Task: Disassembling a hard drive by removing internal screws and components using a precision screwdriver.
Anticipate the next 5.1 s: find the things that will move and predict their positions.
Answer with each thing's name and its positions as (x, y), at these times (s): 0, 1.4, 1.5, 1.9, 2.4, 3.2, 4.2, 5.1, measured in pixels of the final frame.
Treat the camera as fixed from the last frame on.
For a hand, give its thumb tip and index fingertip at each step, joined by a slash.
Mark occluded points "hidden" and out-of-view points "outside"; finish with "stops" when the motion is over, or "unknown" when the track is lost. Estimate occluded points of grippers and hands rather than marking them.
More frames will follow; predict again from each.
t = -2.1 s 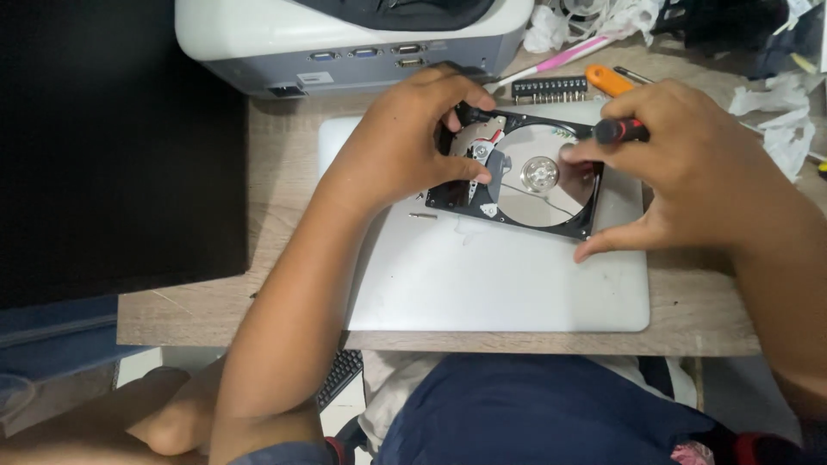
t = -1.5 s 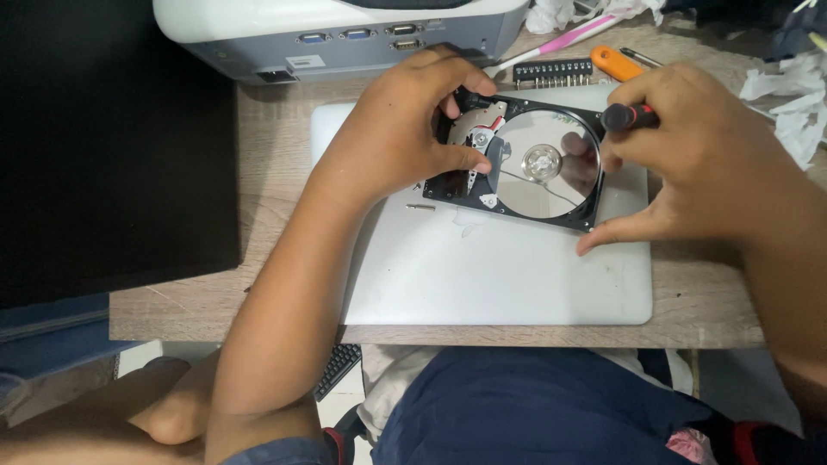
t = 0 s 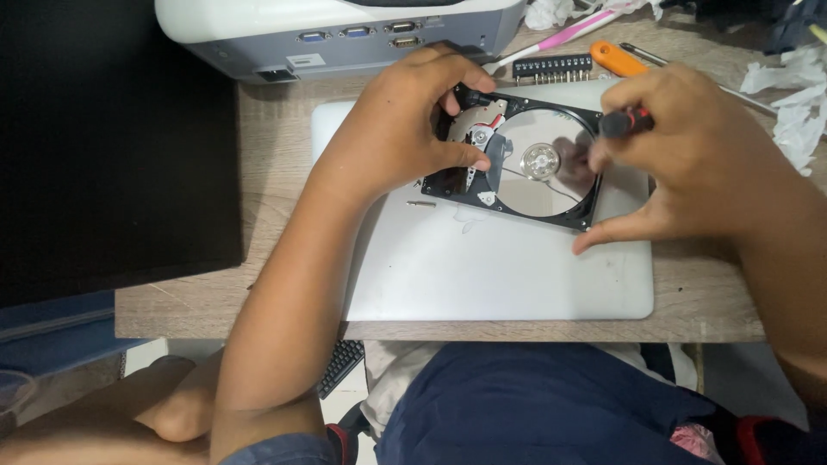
black and red precision screwdriver: (628, 123) (607, 116) (607, 118) (617, 116) (628, 127) (613, 115) (604, 125) (608, 128)
right hand: (584, 257)/(602, 163) (584, 259)/(551, 129) (586, 260)/(554, 129) (586, 257)/(570, 136) (598, 260)/(612, 154) (558, 244)/(556, 130) (574, 267)/(549, 138) (572, 264)/(572, 144)

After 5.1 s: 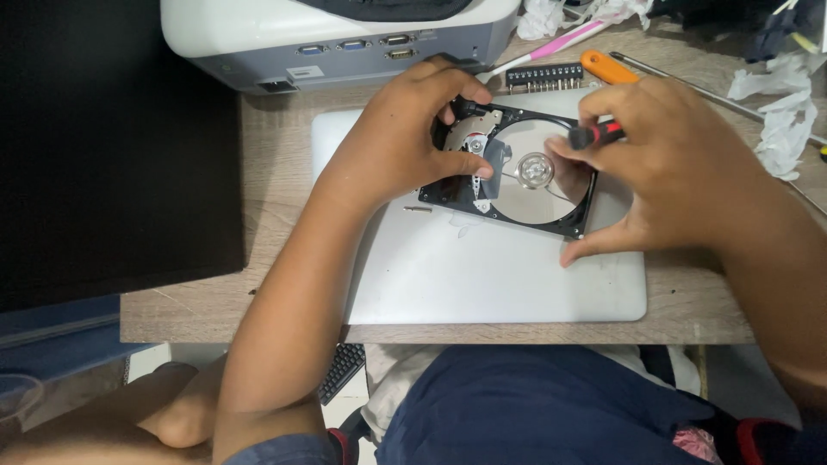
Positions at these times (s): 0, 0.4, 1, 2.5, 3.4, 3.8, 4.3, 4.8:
black and red precision screwdriver: (598, 134) (601, 126) (608, 128) (594, 129) (599, 121) (608, 117) (586, 115) (591, 120)
left hand: (490, 179)/(487, 108) (496, 174)/(488, 106) (475, 144)/(486, 103) (463, 172)/(497, 100) (442, 161)/(492, 100) (452, 127)/(463, 96) (384, 167)/(380, 144) (382, 191)/(376, 170)
right hand: (567, 267)/(564, 150) (569, 269)/(543, 129) (567, 273)/(599, 159) (565, 271)/(539, 136) (567, 272)/(570, 149) (569, 262)/(582, 147) (559, 261)/(541, 112) (568, 237)/(533, 122)

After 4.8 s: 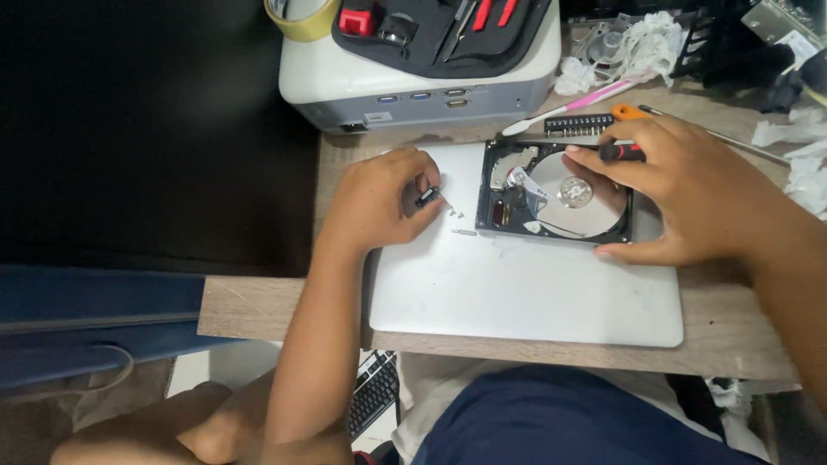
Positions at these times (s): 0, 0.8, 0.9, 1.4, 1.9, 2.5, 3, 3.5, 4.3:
small black connector block: (428, 196) (508, 196) (510, 197) (507, 203) (498, 195) (492, 197) (500, 199) (502, 201) hidden
left hand: (436, 207)/(433, 188) (501, 199)/(502, 194) (504, 193)/(504, 200) (490, 203)/(493, 207) (484, 194)/(487, 198) (475, 190)/(507, 188) (503, 209)/(503, 190) (504, 210)/(512, 190) (502, 202)/(513, 213)
right hand: (605, 258)/(572, 154) (599, 255)/(581, 140) (598, 252)/(582, 140) (592, 249)/(578, 150) (590, 248)/(580, 154) (586, 243)/(581, 154) stops

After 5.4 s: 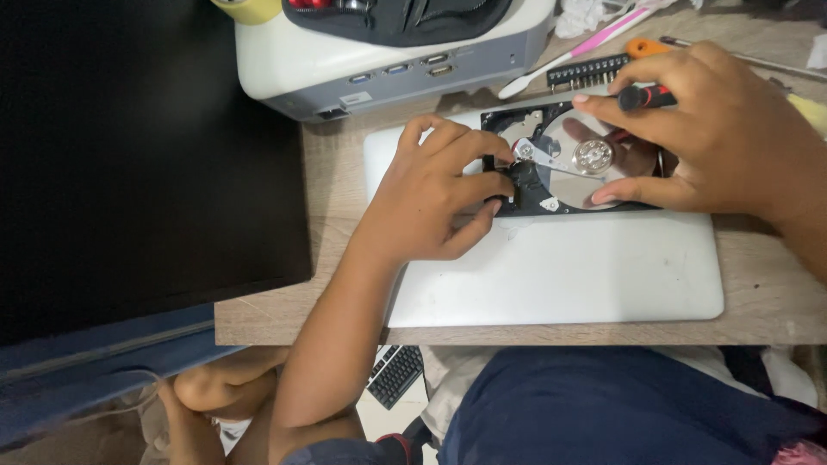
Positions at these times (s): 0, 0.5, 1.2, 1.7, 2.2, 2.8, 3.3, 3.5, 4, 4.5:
left hand: (496, 198)/(507, 194) (474, 195)/(507, 178) (479, 207)/(509, 183) (488, 198)/(508, 185) (515, 195)/(492, 171) (509, 194)/(494, 175) (508, 193)/(489, 172) (511, 191)/(492, 170) (511, 199)/(495, 175) (494, 178)/(508, 179)

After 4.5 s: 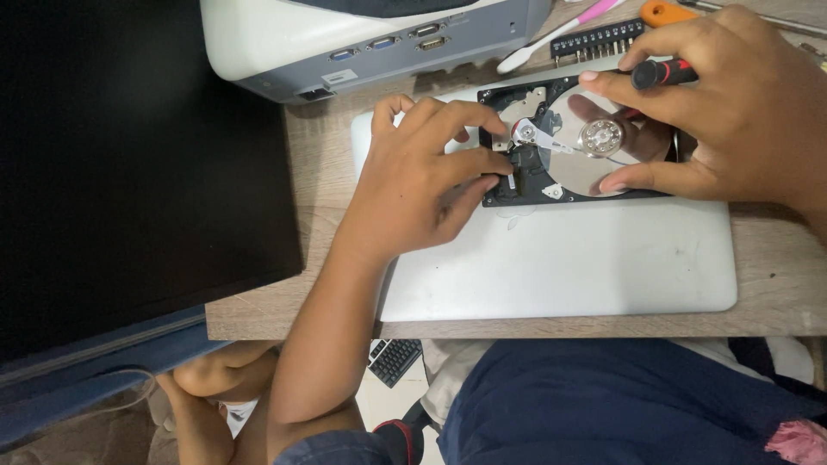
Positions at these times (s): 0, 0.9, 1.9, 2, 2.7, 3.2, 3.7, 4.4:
black and red precision screwdriver: (667, 74) (666, 74) (667, 72) (667, 72) (665, 72) (666, 72) (671, 75) (527, 117)
small black connector block: (509, 180) (514, 163) (509, 168) (504, 172) (504, 160) (508, 181) (505, 173) (509, 173)
left hand: (490, 166)/(505, 168) (498, 163)/(497, 162) (461, 171)/(522, 162) (463, 171)/(517, 169) (525, 185)/(499, 172) (530, 204)/(512, 180) (511, 173)/(500, 178) (504, 177)/(497, 180)
right hand: (607, 197)/(591, 79) (609, 197)/(594, 80) (610, 192)/(593, 80) (605, 191)/(593, 77) (611, 191)/(592, 81) (610, 190)/(595, 77) (608, 187)/(597, 89) (537, 145)/(518, 161)

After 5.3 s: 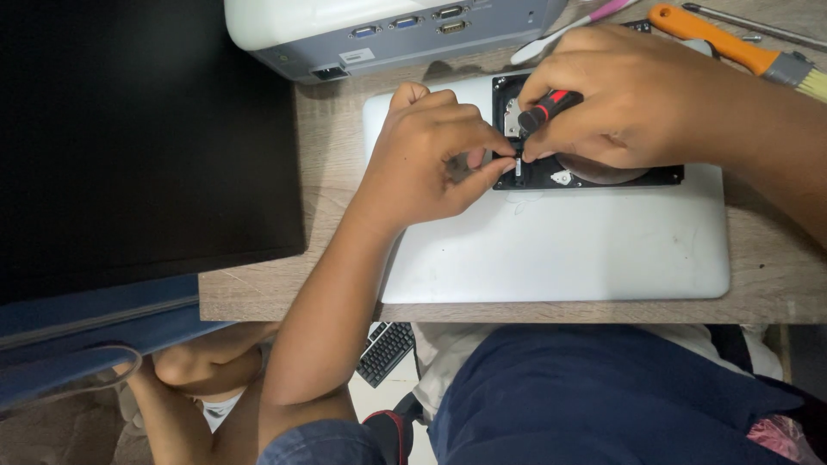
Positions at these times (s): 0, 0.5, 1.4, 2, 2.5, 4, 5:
black and red precision screwdriver: (550, 108) (545, 110) (573, 43) (586, 88) (590, 109) (588, 89) (553, 102)
small black connector block: (518, 165) (516, 165) (508, 143) (521, 153) stops
left hand: (515, 157)/(510, 159) (517, 158)/(509, 160) (514, 166)/(506, 129) (524, 177)/(519, 147) (514, 175)/(523, 160) (534, 174)/(518, 143) (536, 172)/(527, 149)
right hand: (549, 131)/(529, 155) (545, 132)/(530, 154) (541, 117)/(531, 105) (544, 108)/(563, 124) (538, 147)/(570, 136) (539, 124)/(557, 119) (541, 126)/(546, 133)

